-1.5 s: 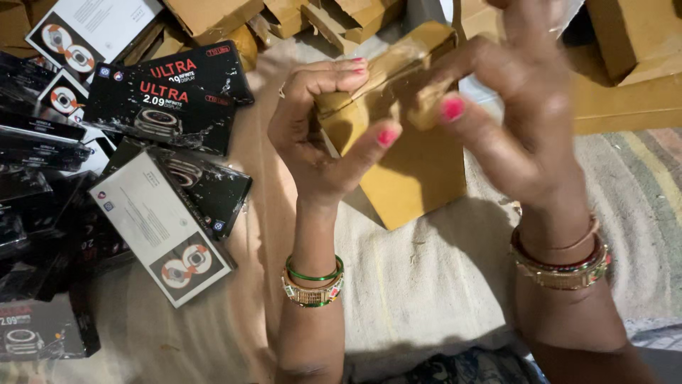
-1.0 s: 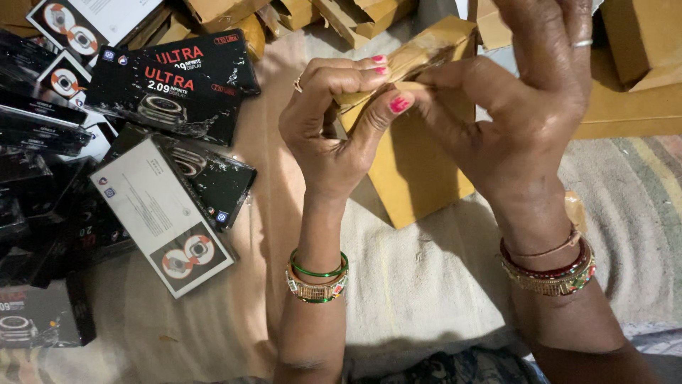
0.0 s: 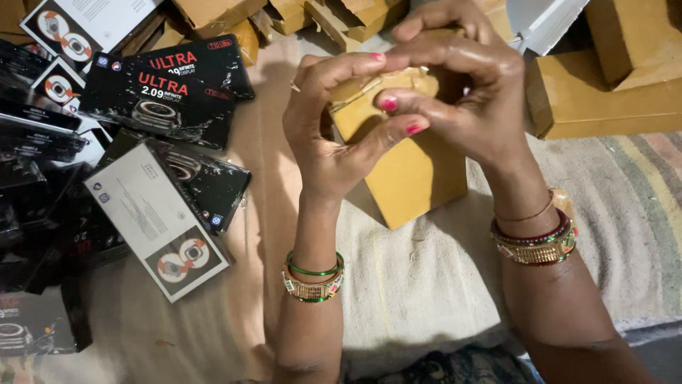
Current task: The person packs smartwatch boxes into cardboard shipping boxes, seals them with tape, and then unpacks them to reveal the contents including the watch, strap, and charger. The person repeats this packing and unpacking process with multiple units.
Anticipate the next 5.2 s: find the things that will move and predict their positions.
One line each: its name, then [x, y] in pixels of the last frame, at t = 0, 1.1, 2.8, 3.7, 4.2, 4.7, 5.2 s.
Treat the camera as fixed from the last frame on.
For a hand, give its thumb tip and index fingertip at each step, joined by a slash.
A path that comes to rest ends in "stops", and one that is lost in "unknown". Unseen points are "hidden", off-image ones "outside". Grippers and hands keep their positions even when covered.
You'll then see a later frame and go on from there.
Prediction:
brown cardboard shipping box: [403, 144] [401, 122] hidden hidden hidden hidden hidden
black ULTRA smartwatch box sleeve: [158, 102] [158, 102] [158, 102] [139, 106] [381, 69] [352, 88] [393, 81]
white plastic watch tray: hidden hidden hidden hidden hidden [361, 98] [307, 115]
left hand: [414, 112]/[366, 67] [338, 81]/[343, 52] [294, 79]/[299, 74] [193, 109]/[221, 109] [426, 138]/[407, 127] [338, 86]/[326, 55] [315, 88]/[305, 78]
right hand: [384, 96]/[392, 55] [408, 119]/outside [495, 13]/outside [346, 161]/[342, 131] [397, 80]/[400, 55] [399, 104]/[374, 72] [411, 104]/[407, 62]

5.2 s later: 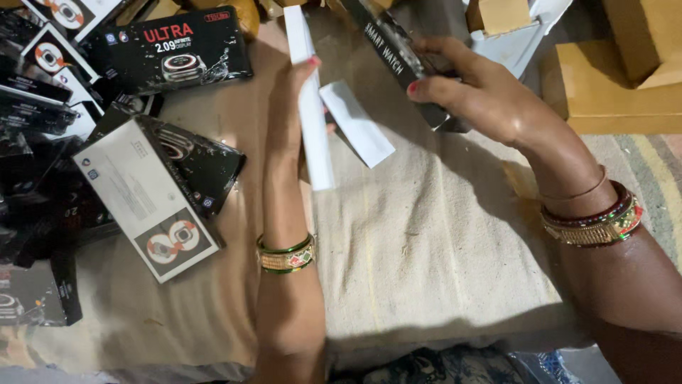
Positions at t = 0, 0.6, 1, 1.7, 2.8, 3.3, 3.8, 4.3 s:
black ULTRA smartwatch box sleeve: [400, 59] [387, 81] [383, 98] stops
white plastic watch tray: [309, 98] [247, 99] [249, 101] [289, 105] [255, 104] [290, 99] [315, 100] [247, 102]
black ribbed watch strap half: hidden [374, 126] [372, 115] [355, 50] [245, 113] [281, 109] [309, 120] [236, 117]
black watch strap half with buckle: hidden [351, 135] [351, 135] hidden hidden [366, 58] [301, 109] [241, 113]
left hand: [318, 69]/[309, 58] [233, 84]/[251, 52] [190, 99]/[256, 43] [240, 91]/[277, 50] [197, 99]/[232, 54] [242, 88]/[275, 46] [270, 80]/[322, 45] [184, 97]/[223, 55]
right hand: [419, 91]/[418, 45] [395, 127]/[417, 71] [366, 163]/[400, 158] [408, 80]/[405, 73] [350, 154]/[342, 138] [371, 76]/[383, 57] [325, 145]/[305, 125] [343, 171]/[337, 149]

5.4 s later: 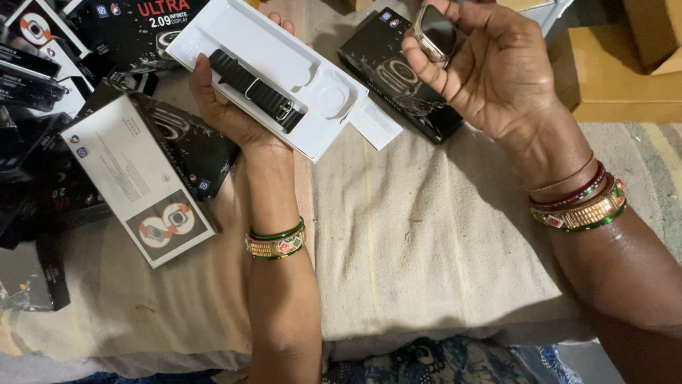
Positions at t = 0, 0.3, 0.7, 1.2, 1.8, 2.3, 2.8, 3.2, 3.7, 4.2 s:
white plastic watch tray: [269, 73] [292, 72] [296, 72] [267, 72] [245, 74] [331, 90] [284, 84] [278, 82] [323, 87] [302, 78]
black ribbed watch strap half: [253, 96] [278, 92] [291, 91] [254, 93] [233, 95] [312, 101] [267, 96] [264, 95] [310, 95] [282, 95]
black watch strap half with buckle: [257, 90] [283, 86] [295, 85] [259, 87] [238, 91] [316, 98] [271, 92] [268, 91] [314, 91] [287, 92]
smartwatch body: [437, 34] [412, 47] [369, 96] [336, 92] [317, 95] [372, 150] [337, 127] [337, 120] [377, 129] [363, 108]
white charger with cable: hidden hidden hidden hidden [359, 84] [355, 72] [315, 83] [310, 79] [354, 87] [308, 44]
white folded paper leaflet: [375, 122] [375, 122] [375, 122] [375, 122] [375, 122] [375, 122] [375, 122] [366, 103] [337, 85] [311, 83]
left hand: [199, 66]/[240, 14] [226, 60]/[263, 8] [245, 57]/[277, 5] [202, 64]/[246, 16] [175, 71]/[214, 12] [281, 45]/[299, 43] [224, 46]/[279, 17] [216, 48]/[264, 19] [280, 48]/[314, 38] [240, 58]/[279, 21]
right hand: outside/[439, 7] [428, 30]/[420, 22] [371, 95]/[386, 70] [385, 87]/[376, 75] [342, 134]/[337, 119] [363, 92]/[368, 76] [380, 90]/[374, 83] [368, 131]/[379, 107] [382, 87]/[380, 82] [398, 92]/[420, 39]

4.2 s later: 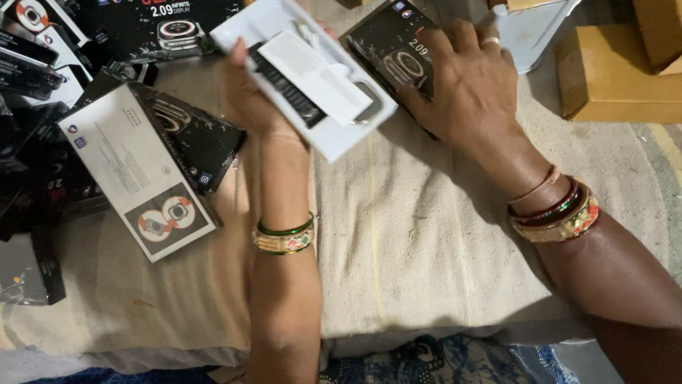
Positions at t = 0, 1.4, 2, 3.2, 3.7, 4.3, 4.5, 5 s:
brown cardboard shipping box: hidden hidden hidden [329, 104] [328, 117] [326, 123] [325, 122] [346, 78]
black ULTRA smartwatch box sleeve: [416, 62] [336, 71] [423, 16] outside outside [480, 20] [493, 7] outside
left hand: [241, 51]/[281, 13] [286, 29]/[315, 16] [319, 25]/[337, 31] [389, 19]/outside [430, 88]/[422, 53] [434, 145]/[400, 66] [410, 149]/[398, 54] [422, 93]/outside
right hand: [401, 88]/[425, 34] [340, 156]/[357, 63] [454, 25]/outside outside outside outside outside outside

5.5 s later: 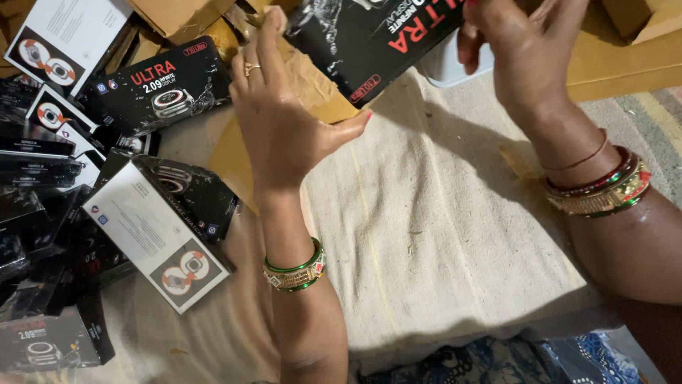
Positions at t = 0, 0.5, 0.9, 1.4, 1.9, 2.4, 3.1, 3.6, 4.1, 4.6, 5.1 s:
brown cardboard shipping box: [282, 128] [306, 114] [306, 115] [310, 116] [312, 117] [309, 117] [303, 115] [294, 121] [285, 124] [285, 128] [307, 131]
black ULTRA smartwatch box sleeve: [378, 32] [342, 51] [339, 53] [376, 49] [384, 60] [363, 71] [349, 68] hidden hidden hidden hidden
left hand: [365, 111]/[276, 13] [379, 100]/[283, 16] [375, 103]/[298, 17] [394, 105]/[323, 14] [400, 111]/[336, 15] [384, 111]/[326, 16] [380, 101]/[304, 18] [379, 106]/[287, 18] [376, 115]/[326, 24] [345, 92]/[314, 34] [397, 132]/[369, 65]
right hand: outside/[475, 15] [378, 78]/[388, 50] [377, 84]/[379, 50] [390, 70]/[395, 39] [392, 65]/[388, 24] [374, 77]/[365, 62] [378, 79]/[365, 30] [359, 72]/[348, 34] [357, 70]/[350, 53] [335, 111]/[345, 30] outside

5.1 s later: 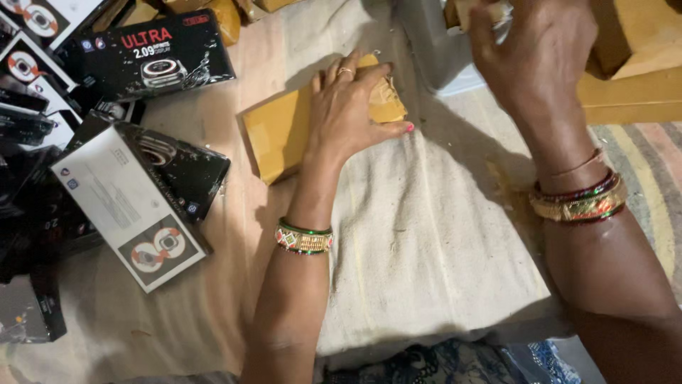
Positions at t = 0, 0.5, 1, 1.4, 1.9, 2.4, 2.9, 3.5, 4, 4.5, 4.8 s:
brown cardboard shipping box: [318, 119] [329, 116] [329, 116] [329, 116] [331, 107] [339, 120] [334, 111] [340, 119] [329, 101] [313, 105] [314, 105]
strip of brown packing tape: hidden [493, 1] [496, 31] [512, 49] [479, 68] [432, 81] [433, 85] [437, 70] [396, 38] [368, 56] [368, 66]
left hand: [405, 134]/[387, 65] [459, 48]/outside [450, 67]/outside [397, 94]/[355, 36] [385, 71]/outside [413, 91]/[415, 48] [408, 97]/[394, 33] [422, 66]/[407, 46] [378, 13]/[345, 1] [377, 15]/[355, 14] [370, 52]/[350, 32]
right hand: [483, 9]/[485, 5] outside [501, 46]/[499, 65] [521, 48]/[534, 57] [476, 71]/[473, 77] [440, 81]/[443, 83] [439, 82]/[448, 93] [418, 87]/[451, 93] [474, 30]/[484, 25] [391, 73]/[385, 27] [387, 74]/[386, 46]

